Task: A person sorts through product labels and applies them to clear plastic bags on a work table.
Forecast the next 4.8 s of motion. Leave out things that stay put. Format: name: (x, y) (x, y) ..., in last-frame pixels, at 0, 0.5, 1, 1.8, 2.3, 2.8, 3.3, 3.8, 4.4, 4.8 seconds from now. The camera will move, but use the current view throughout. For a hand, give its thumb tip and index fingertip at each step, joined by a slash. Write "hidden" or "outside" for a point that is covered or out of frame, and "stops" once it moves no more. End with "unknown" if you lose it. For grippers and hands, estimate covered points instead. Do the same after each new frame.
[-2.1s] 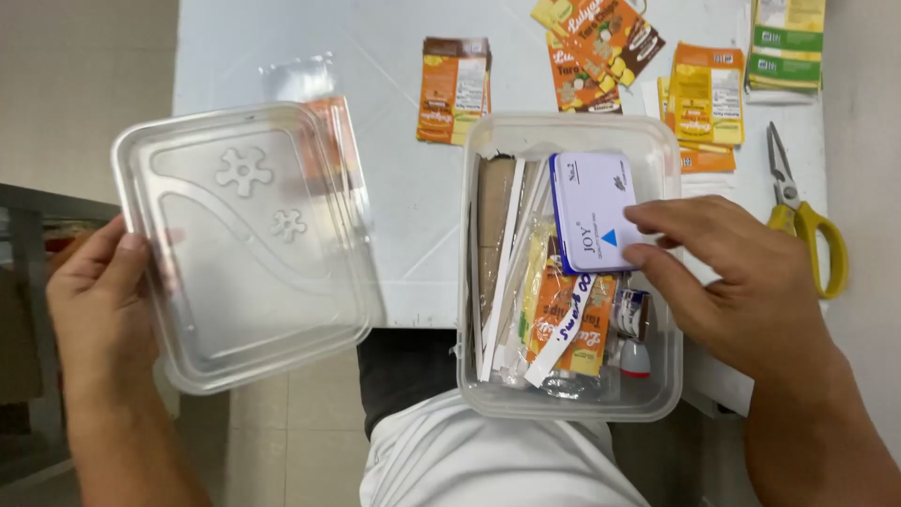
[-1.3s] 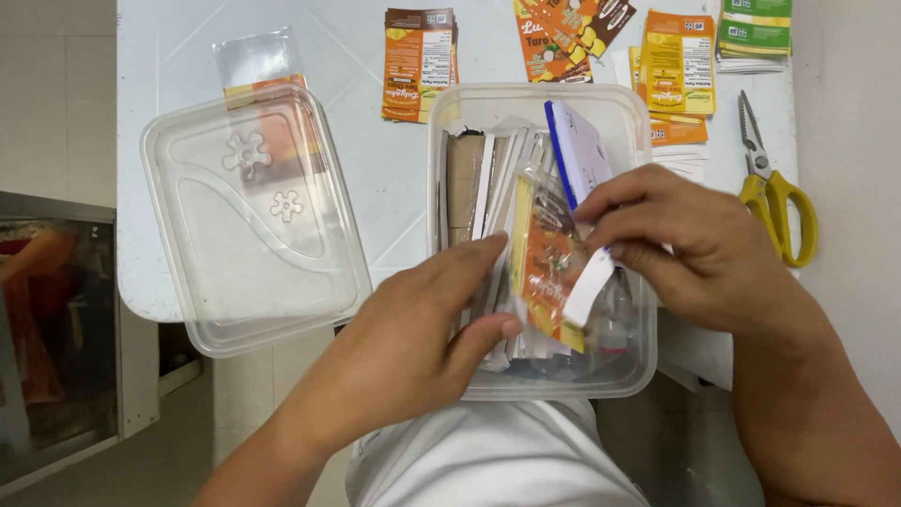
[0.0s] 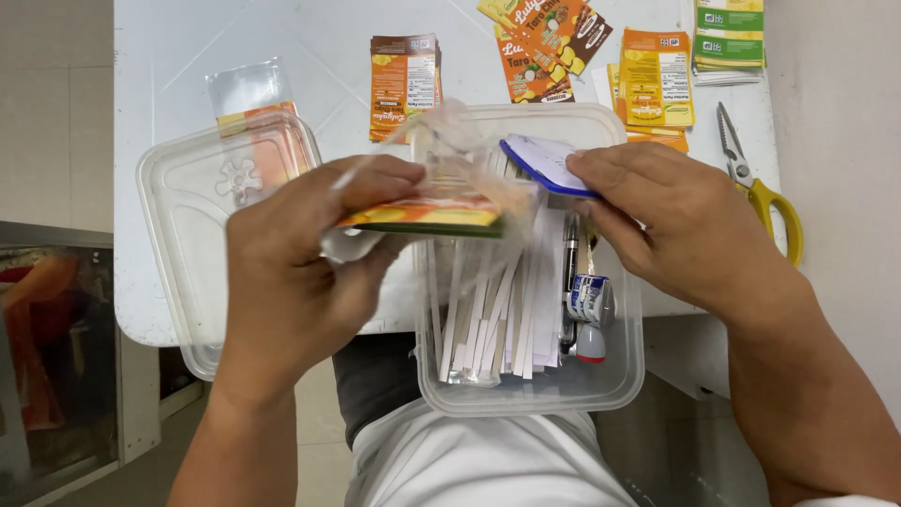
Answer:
blue and white JOY stamp pad: (552, 165) (578, 148) (558, 187) (563, 191) (547, 205) stops
clear plastic bag marked 200 grams: (436, 204) (532, 290) (530, 267) (533, 252) (574, 334) (511, 224) (516, 217) (520, 205) (526, 199) (526, 197)
stack of orange, yellow and green chip labels: (425, 217) (529, 293) (534, 265) (528, 252) (559, 319) (474, 230) (483, 223) (492, 210) (497, 203) (500, 200)
left hand: (411, 221)/(405, 189) (487, 291)/(495, 278) (441, 280)/(471, 272) (443, 261)/(475, 234) (443, 350)/(450, 190) (419, 249)/(422, 195) (415, 230)/(438, 188) (404, 218)/(436, 182) stops
right hand: (584, 201)/(573, 163) (628, 162)/(623, 133) (595, 204)/(591, 178) (586, 362)/(575, 251) (664, 277)/(617, 253) (597, 214)/(631, 180) (571, 198)/(559, 186) (555, 176)/(550, 161) (560, 166)/(560, 157) (563, 165)/(560, 148)

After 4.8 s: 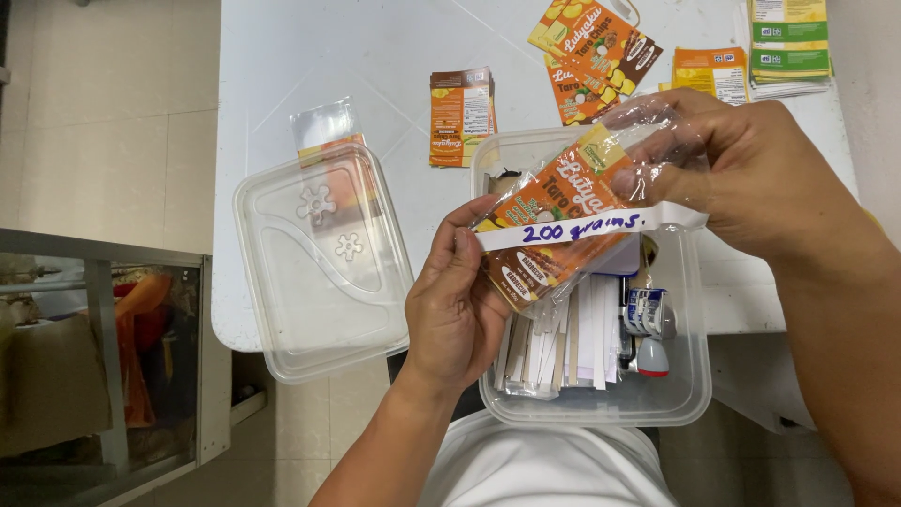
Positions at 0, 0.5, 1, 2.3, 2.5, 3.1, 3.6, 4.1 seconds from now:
clear plastic bag marked 200 grams: (584, 211) (570, 227) (404, 197) (668, 273) (652, 278) (615, 320) (587, 259) (582, 253)
stack of orange, yellow and green chip labels: (559, 215) (541, 231) (394, 211) (646, 277) (626, 281) (594, 320) (575, 264) (568, 262)
left hand: (467, 232)/(492, 201) (499, 249)/(479, 203) (343, 233)/(330, 202) (355, 241)/(342, 218) (346, 241)/(340, 234) (427, 259)/(421, 231) (554, 256)/(549, 179) (547, 233)/(554, 184)
right hand: (619, 181)/(616, 165) (631, 189)/(616, 178) (579, 302)/(519, 303) (666, 262)/(685, 288) (650, 277)/(659, 265) (620, 311)/(612, 278) (712, 8)/(712, 3) (605, 57)/(652, 8)

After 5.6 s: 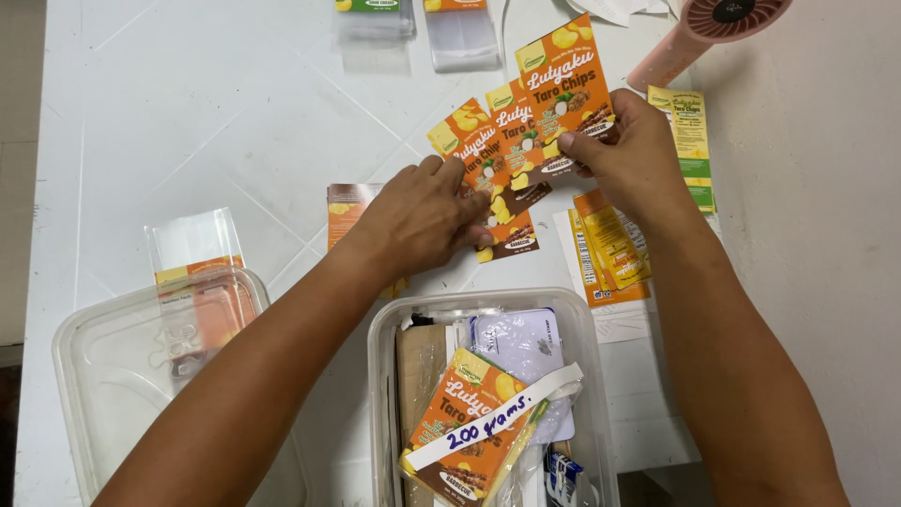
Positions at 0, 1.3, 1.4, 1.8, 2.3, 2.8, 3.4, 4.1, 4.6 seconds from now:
clear plastic bag marked 200 grams: (486, 420) (486, 420) (486, 420) (486, 420) (505, 411) (255, 427) (218, 482) (244, 474) (243, 466)
stack of orange, yellow and green chip labels: (469, 430) (469, 430) (469, 430) (469, 430) (500, 419) (282, 436) (256, 489) (272, 497) (267, 493)
small bunch of orange taro chip labels: (552, 99) (532, 111) (510, 133) (497, 168) stops
bagged bundle of white paper strips: (472, 494) (472, 494) (472, 494) (472, 494) (472, 494) (472, 494) (460, 503) outside (469, 506)
left hand: (495, 234)/(481, 200) (485, 238)/(456, 176) (465, 220)/(447, 181) (471, 387)/(458, 338) (518, 462)/(480, 337) outside/(117, 429) outside/(91, 479) outside/(137, 462) outside/(134, 462)
right hand: (560, 140)/(577, 124) (540, 147)/(559, 128) (527, 165)/(548, 144) (595, 232)/(608, 213) (669, 394)/(681, 370) (542, 478)/(515, 414) outside/(439, 484) outside/(437, 506) (479, 466)/(455, 473)

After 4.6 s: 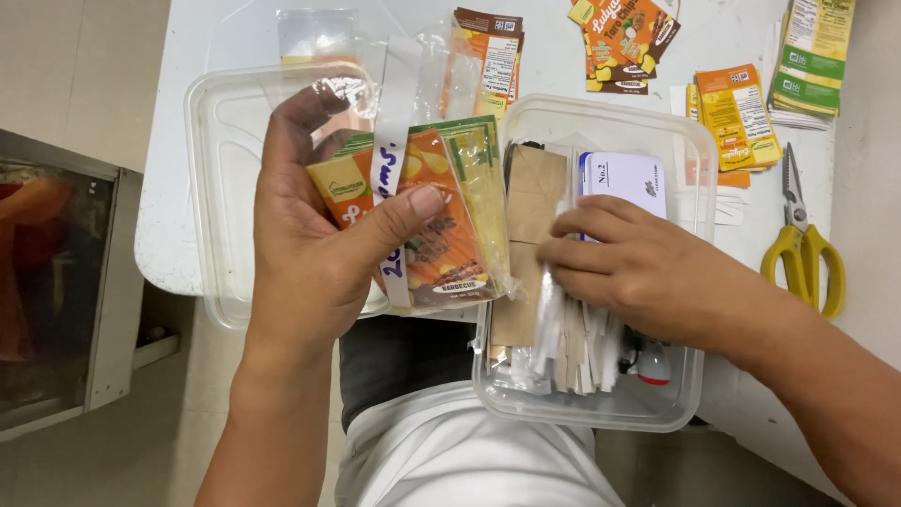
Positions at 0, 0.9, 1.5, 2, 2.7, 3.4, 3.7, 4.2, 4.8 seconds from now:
clear plastic container: (597, 262) (597, 262) (624, 279) (617, 278) (629, 290) stops
clear plastic bag marked 200 grams: (405, 176) (501, 194) (593, 246) (594, 255) (649, 314) (696, 338) (635, 284) (592, 261) (592, 261)
stack of orange, yellow and green chip labels: (415, 214) (502, 217) (581, 268) (579, 273) (626, 310) (667, 335) (778, 276) (665, 282) (593, 144)
bagged bundle of white paper strips: (577, 289) (594, 305) (604, 332) stops
left hand: (436, 198)/(349, 104) (515, 190)/(450, 83) (577, 242)/(551, 102) (574, 224)/(583, 123) (665, 362)/(619, 213) (620, 331)/(686, 266) (545, 304)/(621, 211) (711, 274)/(718, 284) (630, 187)/(621, 121)
right hand: (583, 269)/(557, 273) (619, 265)/(582, 257) (634, 397)/(602, 369) (666, 329)/(663, 288) (745, 310)/(707, 290) (695, 378)/(695, 321) (842, 311)/(825, 282) (731, 283)/(742, 265) (636, 170)/(654, 147)

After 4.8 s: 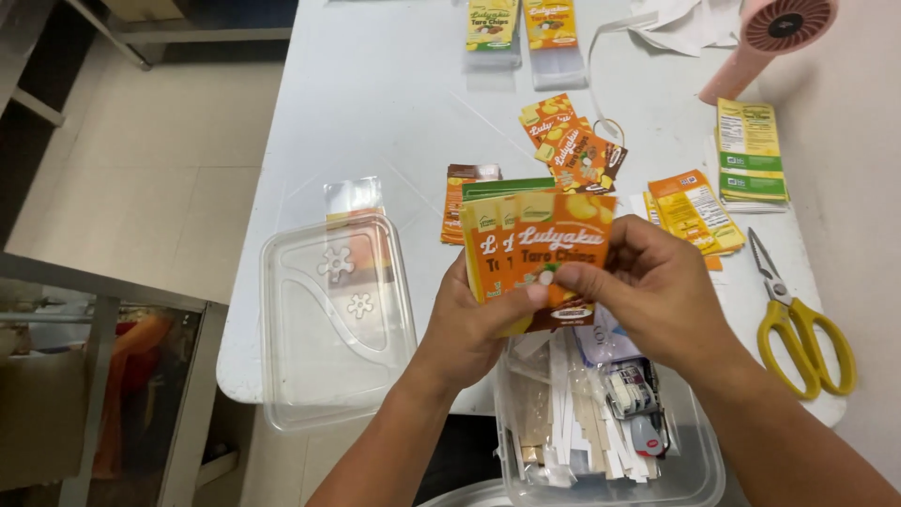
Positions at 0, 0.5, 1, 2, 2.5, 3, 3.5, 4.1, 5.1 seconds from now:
stack of orange, yellow and green chip labels: (538, 256) (533, 260) (535, 260) (544, 264) (548, 265) (565, 273) (559, 266) (555, 261) (547, 248)
left hand: (546, 290)/(543, 243) (515, 283)/(508, 243) (522, 286)/(512, 245) (521, 294)/(513, 245) (496, 295)/(492, 239) (517, 300)/(538, 259) (494, 282)/(530, 254) (495, 276)/(525, 250) (525, 278)/(508, 247)
right hand: (562, 274)/(574, 256) (573, 271)/(570, 224) (574, 271)/(567, 226) (576, 271)/(568, 221) (594, 271)/(584, 234) (581, 277)/(579, 247) (584, 271)/(584, 228) (586, 267)/(591, 219) (595, 260)/(606, 214)

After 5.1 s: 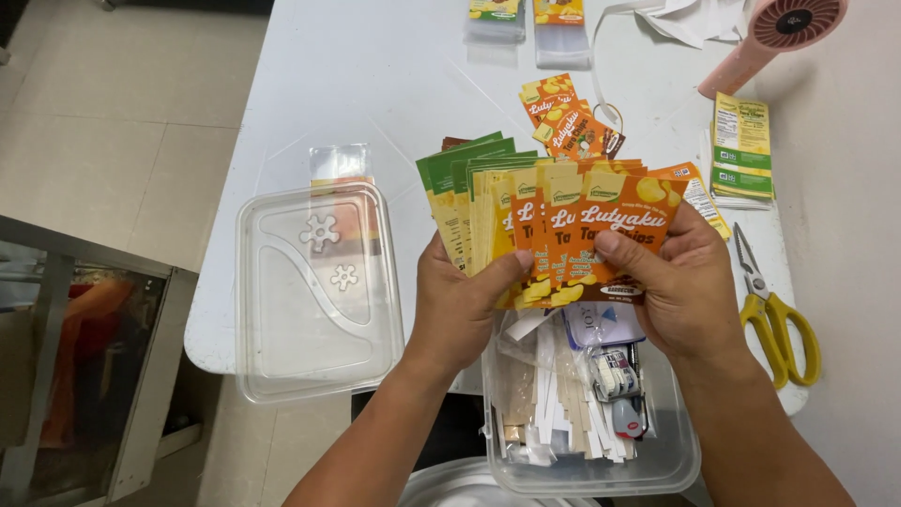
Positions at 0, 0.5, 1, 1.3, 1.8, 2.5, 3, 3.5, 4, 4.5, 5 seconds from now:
stack of orange, yellow and green chip labels: (552, 225) (547, 228) (551, 224) (552, 221) (541, 227) (539, 225) (543, 222) (529, 218) (531, 217) (549, 221) (552, 219)
left hand: (529, 255)/(511, 222) (524, 248)/(506, 219) (522, 250)/(499, 216) (513, 248)/(490, 210) (529, 255)/(506, 218) (515, 243)/(499, 211) (520, 243)/(496, 210) (499, 235)/(473, 198) (497, 236)/(469, 199) (519, 245)/(489, 210) (504, 239)/(460, 205)
right hand: (600, 240)/(613, 195) (599, 236)/(608, 202) (614, 229)/(626, 185) (635, 218)/(648, 176) (592, 244)/(597, 218) (599, 241)/(611, 195) (606, 231)/(620, 187) (675, 203)/(700, 159) (677, 205)/(704, 158) (617, 226)/(634, 183) (653, 216)/(672, 180)

